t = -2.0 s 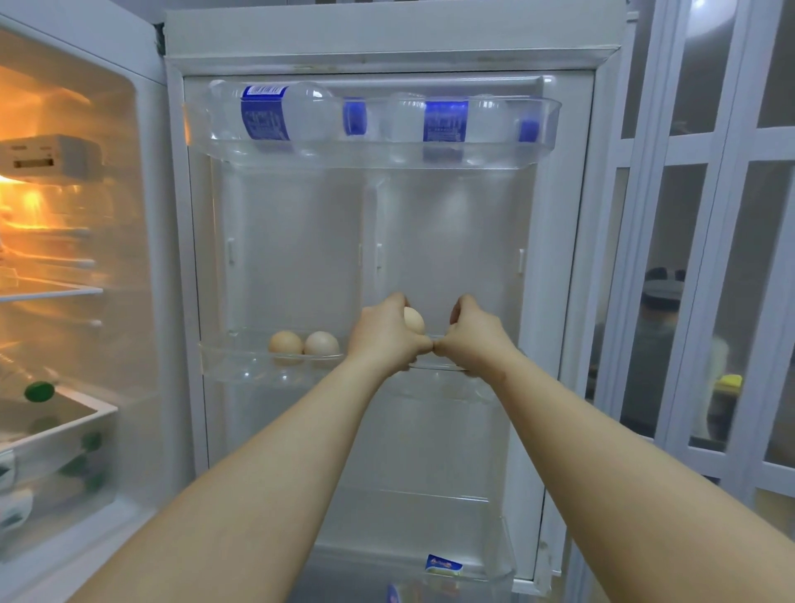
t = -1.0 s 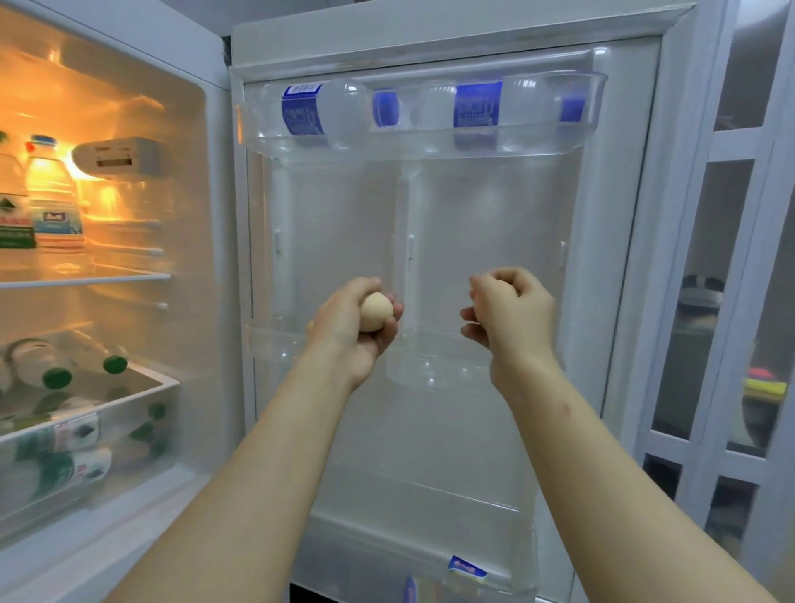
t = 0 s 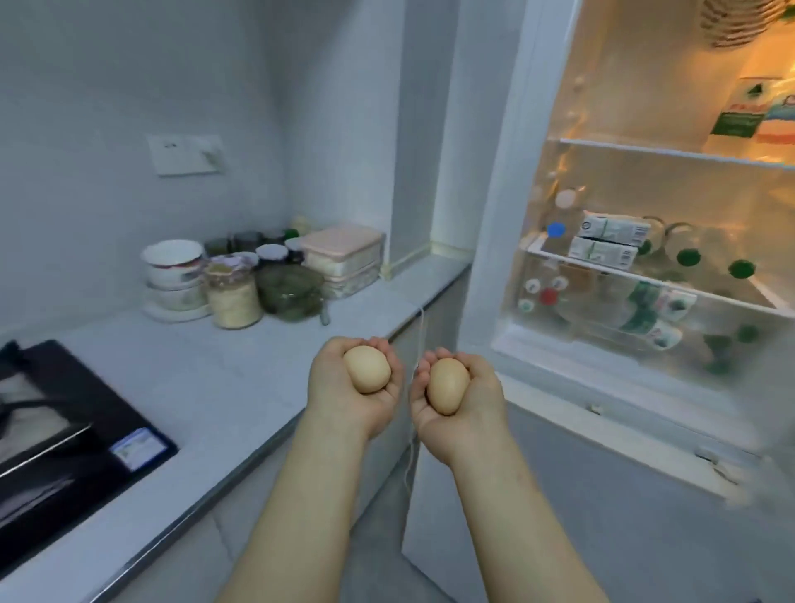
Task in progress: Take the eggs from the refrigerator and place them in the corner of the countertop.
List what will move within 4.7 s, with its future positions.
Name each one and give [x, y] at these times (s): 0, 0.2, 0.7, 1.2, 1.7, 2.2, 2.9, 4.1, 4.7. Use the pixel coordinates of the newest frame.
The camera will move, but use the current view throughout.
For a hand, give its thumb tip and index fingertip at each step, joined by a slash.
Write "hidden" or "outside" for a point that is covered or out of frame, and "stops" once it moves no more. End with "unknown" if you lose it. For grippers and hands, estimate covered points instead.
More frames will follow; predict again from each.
light brown egg: [366, 369] [127, 465] hidden hidden hidden hidden hidden hidden hidden
darker brown egg: [447, 385] [290, 430] hidden hidden hidden hidden hidden hidden hidden
left hand: [372, 339]/[375, 337] [172, 401]/[170, 400] unknown
right hand: [439, 353]/[434, 353] [272, 395]/[257, 403] unknown

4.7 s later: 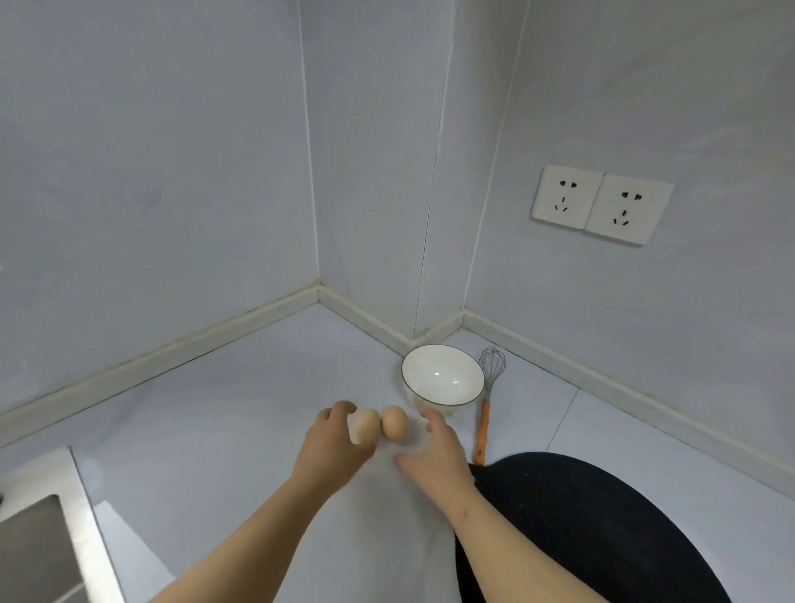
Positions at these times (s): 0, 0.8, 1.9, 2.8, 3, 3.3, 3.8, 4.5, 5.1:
light brown egg: [366, 425] [420, 492] hidden hidden hidden hidden hidden hidden hidden
left hand: [371, 438]/[354, 402] [587, 576]/[576, 551] unknown
right hand: [396, 450]/[414, 403] [613, 589]/[607, 554] unknown

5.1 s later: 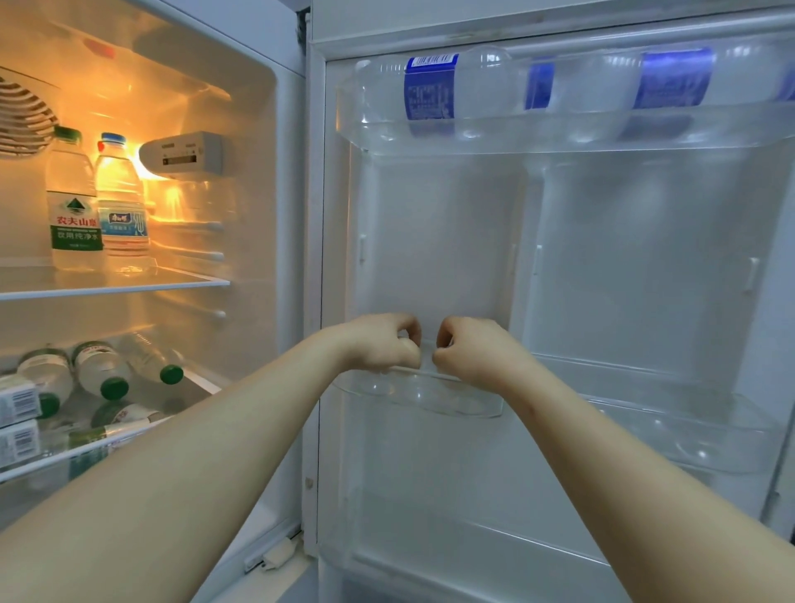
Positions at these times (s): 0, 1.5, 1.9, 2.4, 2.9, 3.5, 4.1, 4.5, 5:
yellowish tan egg: [407, 352] [393, 321] [376, 304] [321, 286] [177, 363] outside hidden hidden hidden
pale cream egg: hidden hidden [459, 340] [424, 297] [310, 345] [224, 575] hidden hidden hidden
left hand: [414, 356]/[420, 347] [403, 332]/[402, 324] [391, 291]/[397, 304] [334, 261]/[336, 264] [195, 321]/[197, 323] outside unknown
right hand: [443, 348]/[438, 348] [435, 353]/[435, 352] [456, 311]/[445, 317] [423, 269]/[418, 274] [309, 307]/[301, 312] [182, 515]/[185, 533] unknown

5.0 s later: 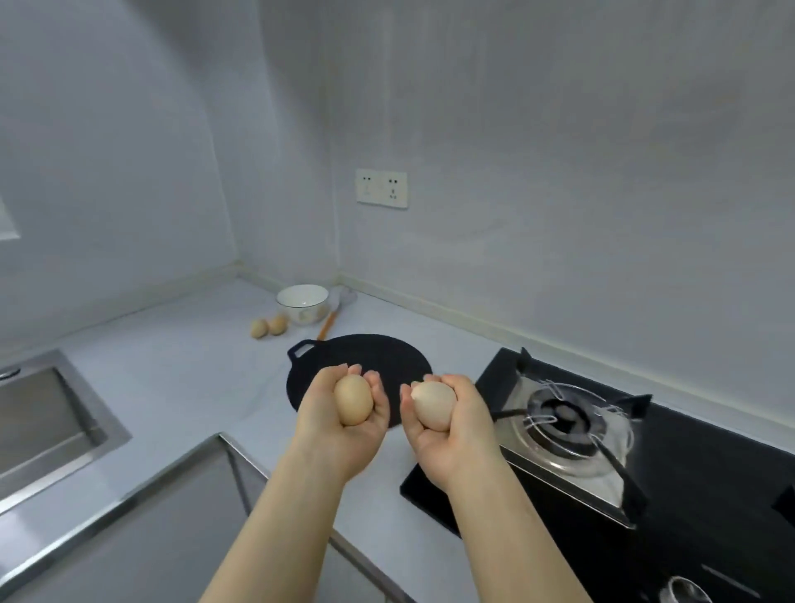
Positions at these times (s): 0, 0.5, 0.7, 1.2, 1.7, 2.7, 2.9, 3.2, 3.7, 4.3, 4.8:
yellowish tan egg: [353, 399] [281, 355] [265, 341] [218, 319] [232, 322] [238, 327] stops
pale cream egg: [434, 405] [338, 357] [317, 347] [253, 321] [263, 322] [267, 325] [267, 325] [266, 325] [238, 315] [215, 328] [220, 324]
left hand: [360, 362]/[367, 368] [282, 331]/[290, 333] [267, 321]/[275, 323] [227, 309]/[228, 314] [239, 326]/[231, 314] [244, 334]/[239, 317] [248, 332]/[242, 317] [249, 336]/[243, 319] [238, 318]/[257, 312] [218, 326]/[212, 324] [227, 323]/[217, 320]
right hand: [429, 372]/[422, 379] [331, 344]/[327, 347] [312, 333]/[308, 338] [256, 315]/[253, 319] [264, 319]/[263, 318] [268, 323]/[266, 322] [267, 324]/[266, 323] [266, 323]/[265, 323] [255, 305]/[232, 313] [260, 326]/[254, 327] [265, 330]/[260, 330]

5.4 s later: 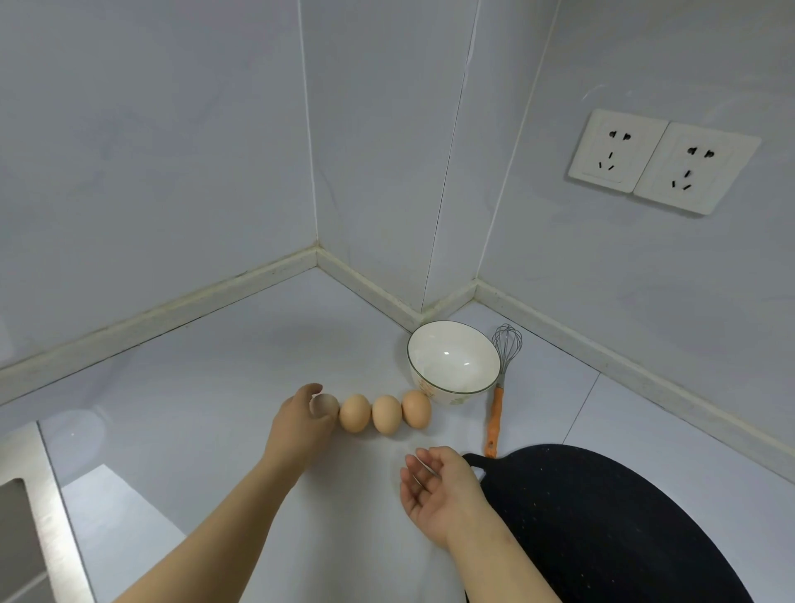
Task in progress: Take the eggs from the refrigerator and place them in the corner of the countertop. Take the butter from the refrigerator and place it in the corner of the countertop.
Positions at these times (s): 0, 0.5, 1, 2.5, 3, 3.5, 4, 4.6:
pale cream egg: [324, 409] [322, 411] [315, 439] hidden hidden hidden hidden hidden
left hand: [330, 402]/[318, 378] [327, 404]/[313, 380] [434, 422]/[448, 405] unknown
right hand: [415, 452]/[407, 454] [425, 453]/[417, 453] [502, 484]/[487, 483] unknown

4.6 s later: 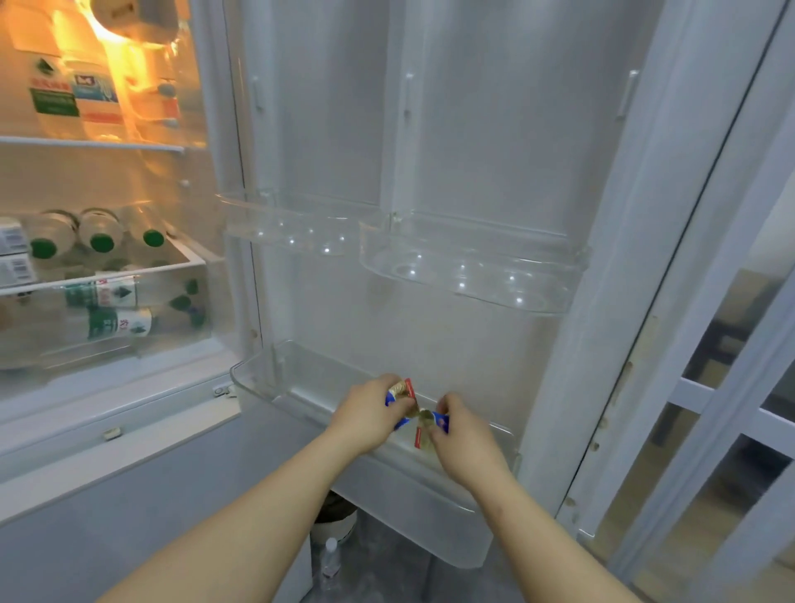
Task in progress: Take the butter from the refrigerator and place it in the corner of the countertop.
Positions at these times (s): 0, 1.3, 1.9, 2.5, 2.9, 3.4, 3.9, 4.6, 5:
small foil-topped butter pack: [400, 394] [309, 367] [576, 245] [633, 346] hidden hidden hidden hidden hidden
small foil-topped butter pack: [429, 426] [336, 379] [624, 273] [715, 380] hidden hidden hidden outside hidden
white upper refrigerator door: [416, 224] [416, 224] [459, 215] [509, 240] [161, 277] outside outside outside outside
left hand: [412, 398]/[406, 399] [326, 353]/[313, 343] [577, 224]/[577, 200] [617, 310]/[653, 288] unknown
right hand: [428, 416]/[434, 420] [367, 384]/[352, 376] [744, 273]/[789, 243] [724, 331]/[698, 305] unknown

